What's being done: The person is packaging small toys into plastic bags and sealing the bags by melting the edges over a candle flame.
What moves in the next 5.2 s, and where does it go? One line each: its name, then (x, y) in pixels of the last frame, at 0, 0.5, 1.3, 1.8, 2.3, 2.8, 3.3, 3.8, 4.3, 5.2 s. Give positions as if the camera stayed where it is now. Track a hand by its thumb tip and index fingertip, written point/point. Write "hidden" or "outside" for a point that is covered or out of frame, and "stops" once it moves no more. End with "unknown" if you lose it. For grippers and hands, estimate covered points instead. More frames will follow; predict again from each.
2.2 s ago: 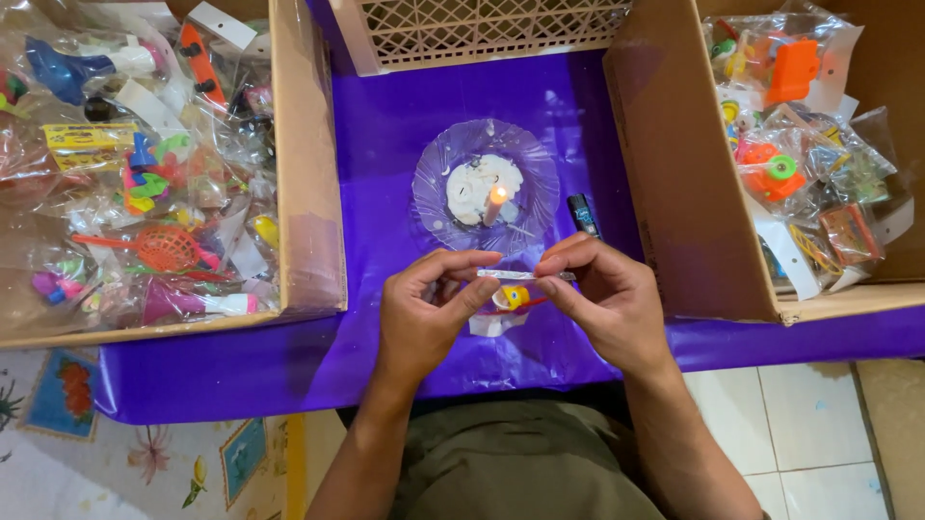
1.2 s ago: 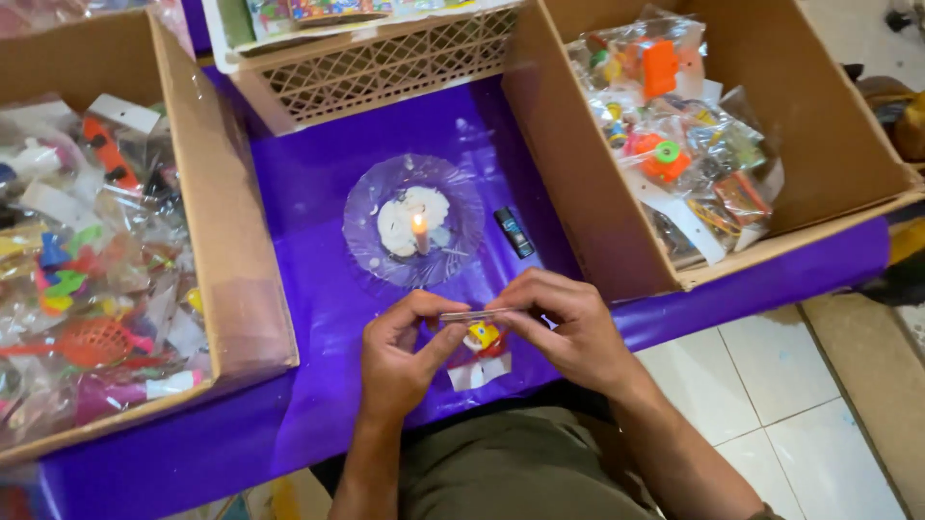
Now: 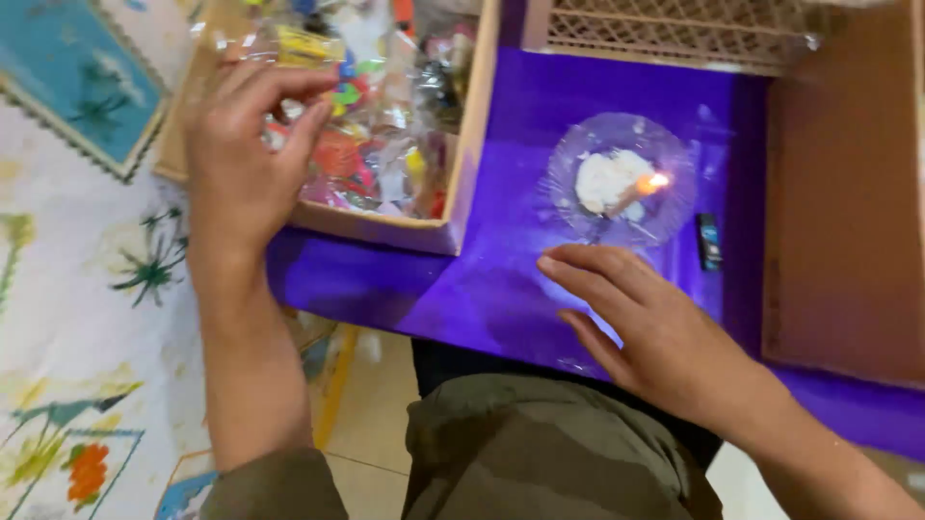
bagged yellow toy skateboard: (415, 163) (415, 163) (415, 163) (415, 163) (309, 181) (267, 149) (320, 170) (402, 232) (460, 258) (502, 271)
bagged multicolored plastic pieces: (348, 87) (348, 87) (245, 131) (304, 165) (294, 118) stops
bagged orange toy scoop net: (338, 155) (338, 155) (338, 155) (280, 185) (238, 208) (182, 200) (226, 209) (265, 183) (293, 165) (293, 165)
left hand: (330, 98)/(332, 82) (285, 165)/(273, 150) (286, 156)/(249, 70) (330, 250)/(334, 194) (272, 158)/(268, 162) (204, 139)/(202, 123) (244, 150)/(234, 135) (403, 226)/(383, 155) (455, 290)/(469, 230) (496, 263)/(507, 249)
right hand: (564, 317)/(541, 265) (379, 256)/(379, 225) (343, 288)/(342, 253) (343, 288)/(339, 254) (347, 291)/(346, 260) (352, 238)/(351, 212) (373, 172)/(386, 188) (437, 212)/(437, 222) (516, 235)/(515, 242) (557, 264)/(561, 259)

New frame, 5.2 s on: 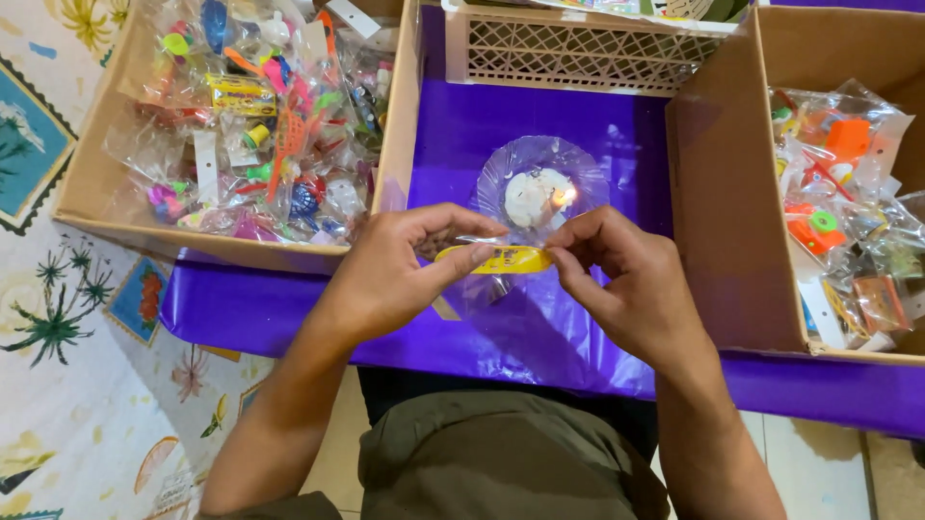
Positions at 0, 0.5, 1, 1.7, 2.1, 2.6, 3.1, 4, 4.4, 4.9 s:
bagged yellow toy skateboard: (494, 259) (520, 243) (508, 234) (526, 211) (512, 216) (533, 235) (555, 263) (545, 353) (535, 353) (529, 344)
left hand: (488, 249)/(502, 236) (499, 263)/(485, 198) (494, 233)/(472, 198) (561, 282)/(541, 249) (535, 265)/(521, 239) (525, 287)/(519, 255) (506, 298)/(492, 253) (522, 322)/(527, 309) (515, 312)/(522, 307) (509, 302)/(512, 304)
right hand: (552, 256)/(556, 251) (578, 239)/(585, 240) (556, 275)/(569, 267) (553, 267)/(561, 269) (542, 276)/(547, 270) (568, 276)/(604, 242) (562, 307)/(558, 307) (546, 317)/(542, 309) stops

